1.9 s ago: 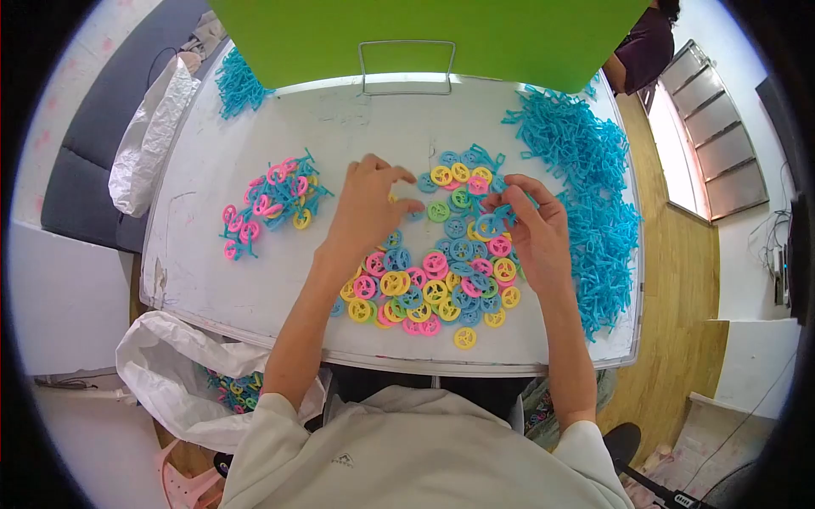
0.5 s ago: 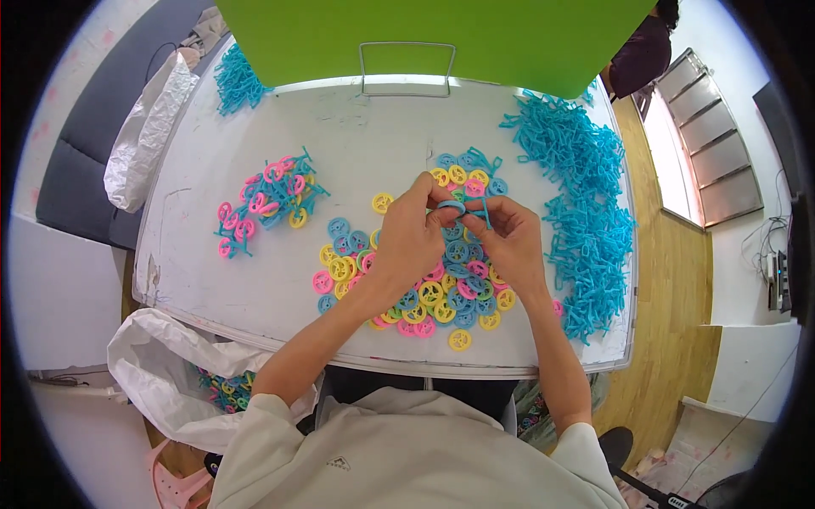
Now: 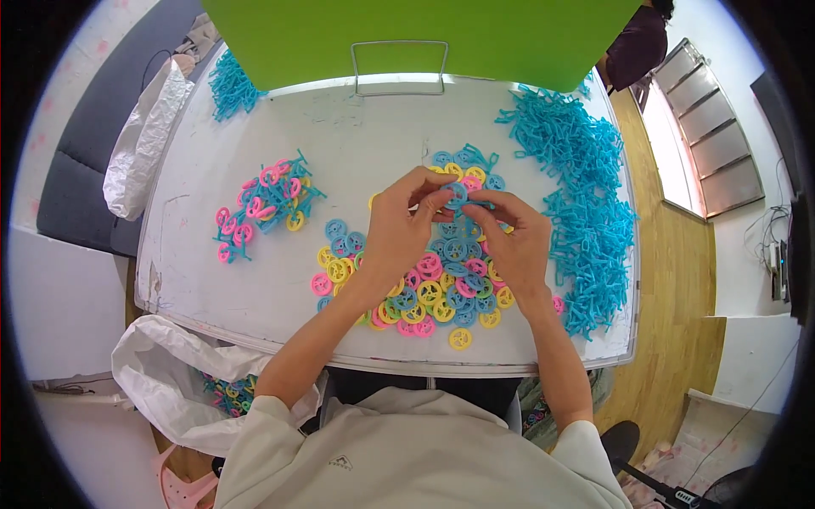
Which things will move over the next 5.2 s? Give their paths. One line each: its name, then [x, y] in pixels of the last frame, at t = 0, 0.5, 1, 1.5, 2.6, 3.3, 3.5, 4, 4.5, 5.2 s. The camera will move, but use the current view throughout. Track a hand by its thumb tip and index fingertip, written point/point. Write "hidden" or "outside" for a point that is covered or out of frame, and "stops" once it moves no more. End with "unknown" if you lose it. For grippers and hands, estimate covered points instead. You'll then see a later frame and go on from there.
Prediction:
teal toy bike frame with blue wheel: [476, 207] [469, 221] [413, 188] hidden hidden hidden hidden hidden hidden hidden
blue plastic wheel: [455, 195] [458, 194] [402, 164] hidden hidden hidden hidden hidden hidden hidden
blue plastic wheel: [420, 184] [420, 184] [420, 184] [420, 184] [428, 180] [442, 187] [440, 194] [443, 208] [454, 202] [460, 200]
teal toy bike frame: hidden hidden hidden hidden [547, 208] [479, 197] [480, 203] [466, 215] [469, 199] [477, 202]
left hand: [444, 193]/[451, 184] [450, 195]/[455, 184] [388, 154]/[399, 150] [327, 152]/[329, 136] [432, 184]/[432, 174] [442, 184]/[448, 181] [441, 183]/[452, 175] [437, 204]/[448, 198] [447, 195]/[458, 184] [445, 200]/[462, 188]
right hand: [471, 210]/[472, 192] [470, 201]/[466, 196] [482, 204]/[476, 181] [551, 208]/[554, 189] [544, 218]/[553, 196] [487, 209]/[485, 193] [482, 213]/[479, 194] [477, 223]/[470, 210] [478, 207]/[474, 192] [470, 215]/[475, 194]

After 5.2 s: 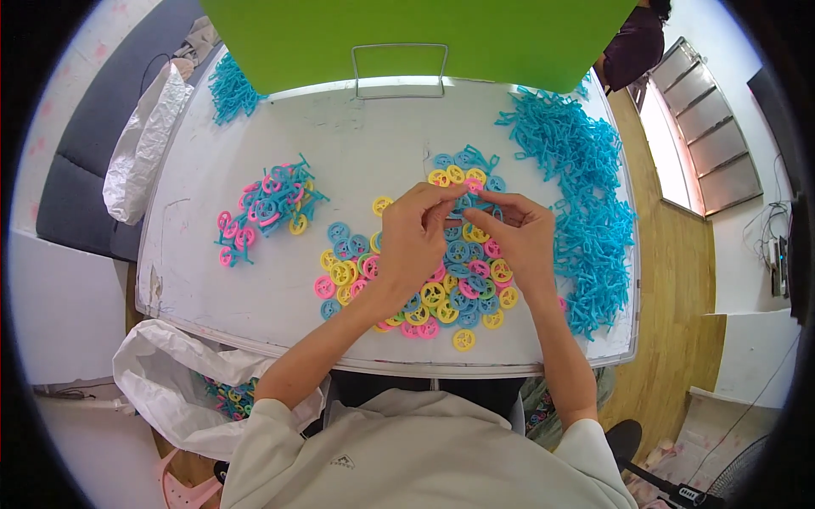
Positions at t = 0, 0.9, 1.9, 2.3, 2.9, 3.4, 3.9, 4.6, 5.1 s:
blue plastic wheel: [462, 201] [453, 194] [517, 228] hidden hidden hidden [467, 246] [390, 163] hidden
teal toy bike frame: [479, 204] [477, 193] [525, 199] [495, 197] [477, 204] [475, 204] [472, 223] [377, 152] hidden
blue plastic wheel: hidden hidden [450, 224] [451, 214] [451, 203] [454, 196] [459, 200] [362, 143] hidden
left hand: [447, 202]/[465, 189] [444, 187]/[455, 174] [449, 221]/[453, 204] [457, 225]/[451, 204] [449, 199]/[444, 199] [445, 193]/[451, 185] [449, 199]/[456, 188] [353, 136]/[362, 128] [216, 171]/[227, 148]
right hand: [473, 217]/[477, 195] [487, 199]/[482, 188] [516, 181]/[505, 172] [489, 195]/[489, 183] [466, 212]/[465, 205] [470, 208]/[469, 192] [471, 209]/[469, 203] [540, 185]/[540, 166] [546, 226]/[549, 207]

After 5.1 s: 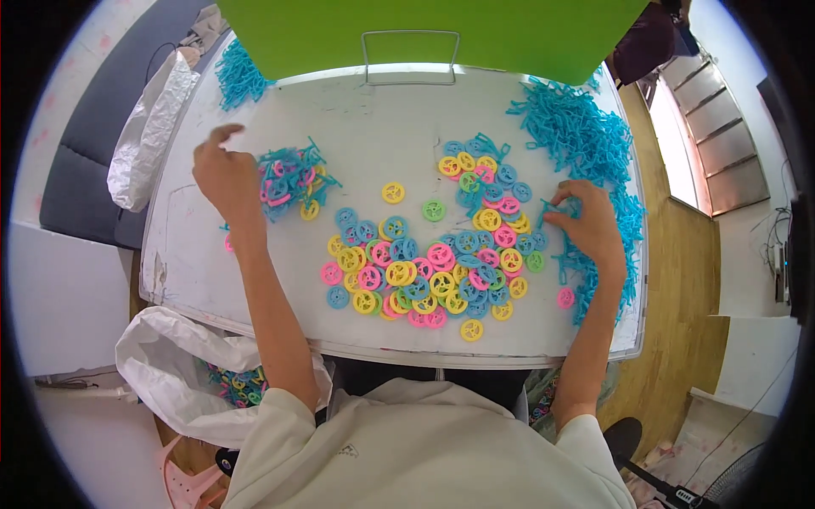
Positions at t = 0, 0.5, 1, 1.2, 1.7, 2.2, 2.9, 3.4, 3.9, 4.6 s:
teal toy bike frame: [551, 210] [534, 190] [482, 200] [485, 195] [480, 198] [481, 193] [480, 204] [476, 201] [520, 169] [505, 186]
blue plastic wheel: [395, 228] [402, 234] [442, 202] [451, 197] [457, 196] [462, 186] [469, 188] [468, 183] [508, 190] hidden
blue plastic wheel: [452, 149] [452, 149] [452, 149] [452, 149] [452, 149] [452, 149] [452, 149] [452, 149] [452, 149] [462, 169]
left hand: [224, 155]/[236, 132] [401, 225]/[400, 211] [447, 198]/[437, 196] [454, 187]/[450, 186] [450, 195]/[455, 190] [457, 188]/[461, 176] [460, 183]/[470, 173] [456, 178]/[460, 171] [433, 155]/[434, 140] [460, 167]/[464, 169]
right hand: [556, 218]/[560, 199] [528, 183]/[521, 174] [471, 210]/[472, 196] [470, 204]/[471, 195] [473, 207]/[472, 194] [479, 200]/[480, 181] [478, 197]/[474, 193] [484, 194]/[484, 185] [510, 183]/[506, 164] [496, 194]/[500, 181]

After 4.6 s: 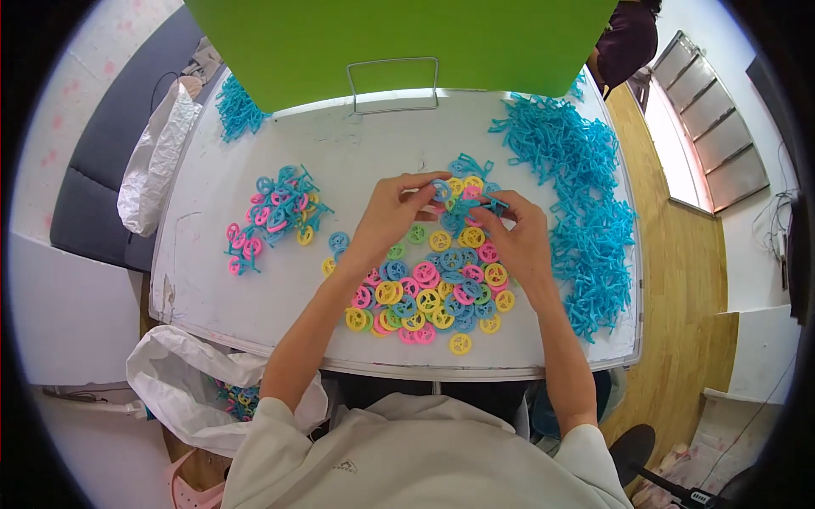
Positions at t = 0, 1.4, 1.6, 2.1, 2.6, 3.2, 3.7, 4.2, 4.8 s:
teal toy bike frame: [485, 204] [467, 202] [465, 206] [470, 205] [467, 209] [470, 206] hidden hidden hidden
teal toy bike frame: hidden hidden hidden hidden hidden hidden hidden [571, 198] [468, 207]
blue plastic wheel: hidden hidden hidden hidden hidden hidden [359, 253] [359, 258] [441, 200]
left hand: [439, 189]/[445, 190] [445, 203]/[450, 191] [443, 202]/[451, 183] [444, 205]/[451, 188] [440, 210]/[445, 195] [443, 202]/[453, 190] [246, 162]/[247, 151] [361, 254]/[364, 242] [438, 194]/[437, 195]
right hand: [476, 212]/[480, 199] [473, 208]/[476, 189] [472, 213]/[474, 189] [468, 219]/[472, 194] [458, 220]/[462, 201] [469, 218]/[474, 194] [562, 211]/[574, 193] [567, 191]/[574, 187] [476, 208]/[476, 199]

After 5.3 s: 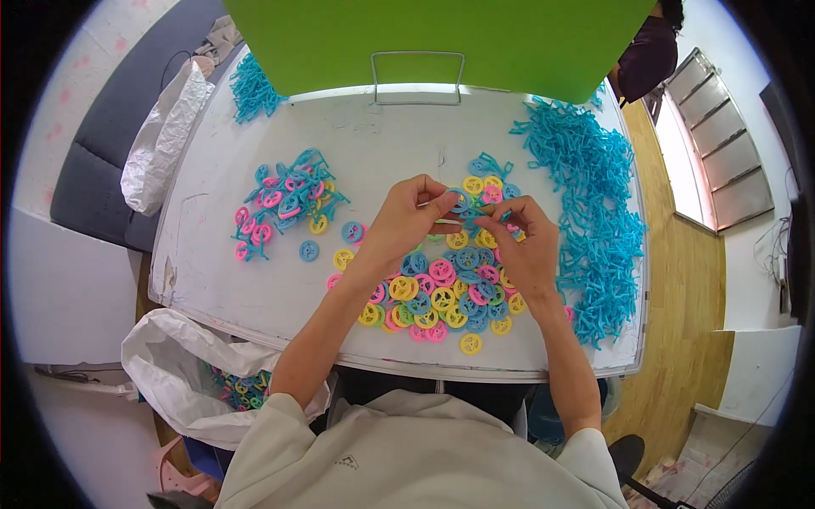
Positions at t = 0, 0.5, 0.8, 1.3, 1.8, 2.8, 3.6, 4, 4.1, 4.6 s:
teal toy bike frame: [485, 218] [488, 210] [479, 219] [479, 218] [493, 199] [492, 214] [499, 206] [498, 212] [498, 213] [486, 212]
blue plastic wheel: [457, 200] [463, 205] [468, 198] [470, 202] [479, 216] hidden hidden hidden hidden hidden
blue plastic wheel: [352, 232] [352, 232] [352, 232] [352, 232] [352, 232] [427, 213] [468, 201] [472, 208] [470, 210] [468, 202]
left hand: [455, 193]/[453, 202] [460, 197]/[459, 199] [460, 197]/[471, 187] [463, 201]/[469, 192] [472, 209]/[474, 206] [433, 218]/[423, 204] [469, 198]/[468, 195] [452, 210]/[464, 201] [451, 212]/[466, 204] [460, 200]/[466, 191]
right hand: [487, 223]/[495, 218] [484, 215]/[491, 209] [484, 210]/[482, 201] [486, 215]/[489, 202] [506, 202]/[504, 182] [476, 221]/[477, 210] [485, 214]/[490, 204] [483, 219]/[486, 209] [484, 218]/[487, 208] [484, 216]/[486, 197]

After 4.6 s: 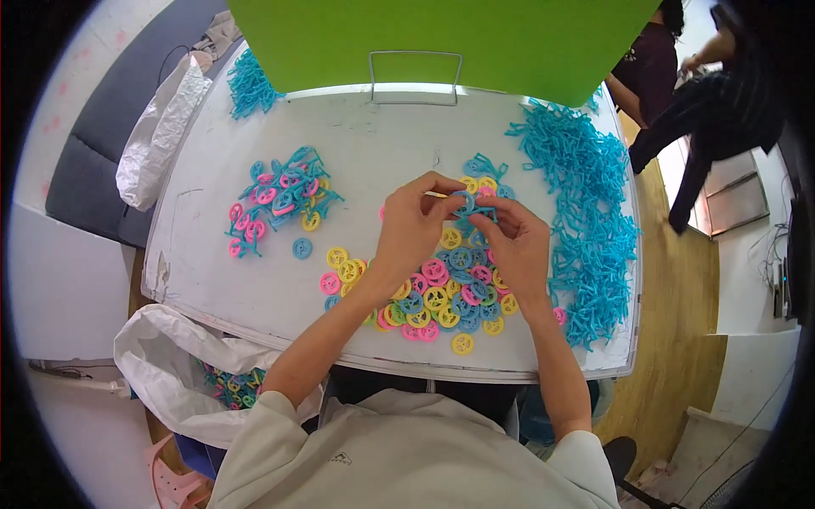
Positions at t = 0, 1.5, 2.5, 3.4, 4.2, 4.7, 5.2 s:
blue plastic wheel: [302, 248] [302, 248] [362, 199] [465, 193] [480, 196] [470, 200] [471, 188]
teal toy bike frame: [489, 167] [489, 167] [495, 194] [491, 209] [496, 201] [497, 196] [494, 188]
left hand: [454, 200]/[460, 191] [248, 166]/[251, 155] [367, 207]/[359, 195] [466, 189]/[464, 191] [472, 196]/[476, 186] [464, 193]/[468, 188] [465, 190]/[467, 178]
right hand: [477, 216]/[480, 198] [527, 168]/[511, 149] [500, 198]/[494, 181] [485, 213]/[483, 205] [489, 209]/[492, 190] [490, 210]/[486, 195] [504, 200]/[511, 187]

